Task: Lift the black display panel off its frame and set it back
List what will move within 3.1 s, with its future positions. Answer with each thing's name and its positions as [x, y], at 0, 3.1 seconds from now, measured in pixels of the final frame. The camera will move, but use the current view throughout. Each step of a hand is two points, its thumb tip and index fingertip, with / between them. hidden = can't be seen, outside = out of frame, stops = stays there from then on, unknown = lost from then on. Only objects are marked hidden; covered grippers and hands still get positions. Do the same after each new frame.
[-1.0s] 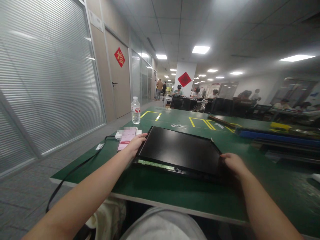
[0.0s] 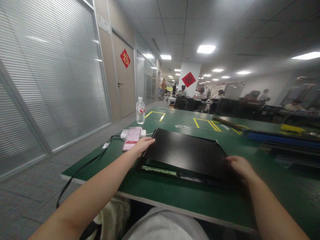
black display panel: [187, 151] [239, 155]
left hand: [157, 140]/[156, 140] [156, 149]/[158, 144]
right hand: [229, 164]/[224, 161] [258, 156]/[268, 156]

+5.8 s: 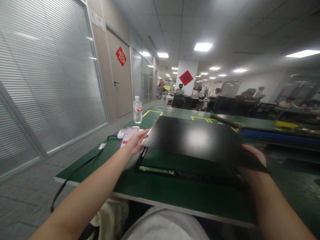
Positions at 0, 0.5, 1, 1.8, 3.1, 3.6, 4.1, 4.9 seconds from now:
black display panel: [195, 139] [181, 141] [180, 143] [184, 147] stops
left hand: [149, 131]/[153, 131] [144, 129]/[148, 124] [148, 134]/[150, 128] [153, 140]/[154, 134] [155, 141]/[153, 139] [153, 141]/[152, 139] [153, 142]/[154, 137] [152, 142]/[153, 137]

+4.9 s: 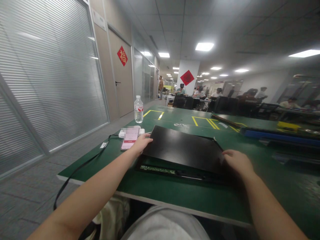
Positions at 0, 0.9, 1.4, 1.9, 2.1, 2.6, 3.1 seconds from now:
left hand: [153, 141]/[154, 136] [154, 140]/[154, 137] [152, 147]/[152, 147] [148, 144]/[152, 146] stops

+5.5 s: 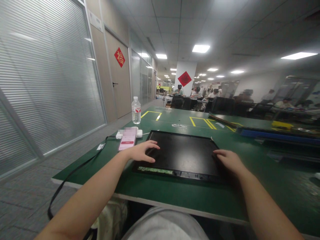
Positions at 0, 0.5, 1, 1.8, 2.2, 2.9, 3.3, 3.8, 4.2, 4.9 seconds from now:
left hand: [153, 162]/[159, 149] [146, 147]/[150, 145] [145, 147]/[151, 146] [145, 147]/[150, 145] [144, 148]/[151, 143] [150, 143]/[151, 135] [151, 139]/[150, 133] [153, 144]/[154, 136] stops

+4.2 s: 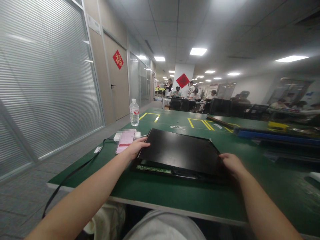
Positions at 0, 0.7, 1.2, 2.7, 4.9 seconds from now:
black display panel: [181, 150] [182, 150] [181, 150] [187, 142] [233, 150]
left hand: [151, 146]/[153, 138] [151, 146]/[153, 139] [152, 146]/[152, 137] [149, 138]/[152, 131] [153, 154]/[155, 149]
right hand: [221, 162]/[216, 158] [223, 162]/[217, 158] [223, 162]/[217, 158] [229, 147]/[230, 146] [247, 157]/[255, 155]

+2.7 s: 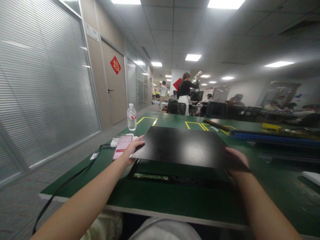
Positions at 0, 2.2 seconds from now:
black display panel: [184, 145] [230, 152]
left hand: [146, 143]/[149, 136] [151, 159]/[152, 154]
right hand: [225, 150]/[227, 149] [243, 159]/[250, 157]

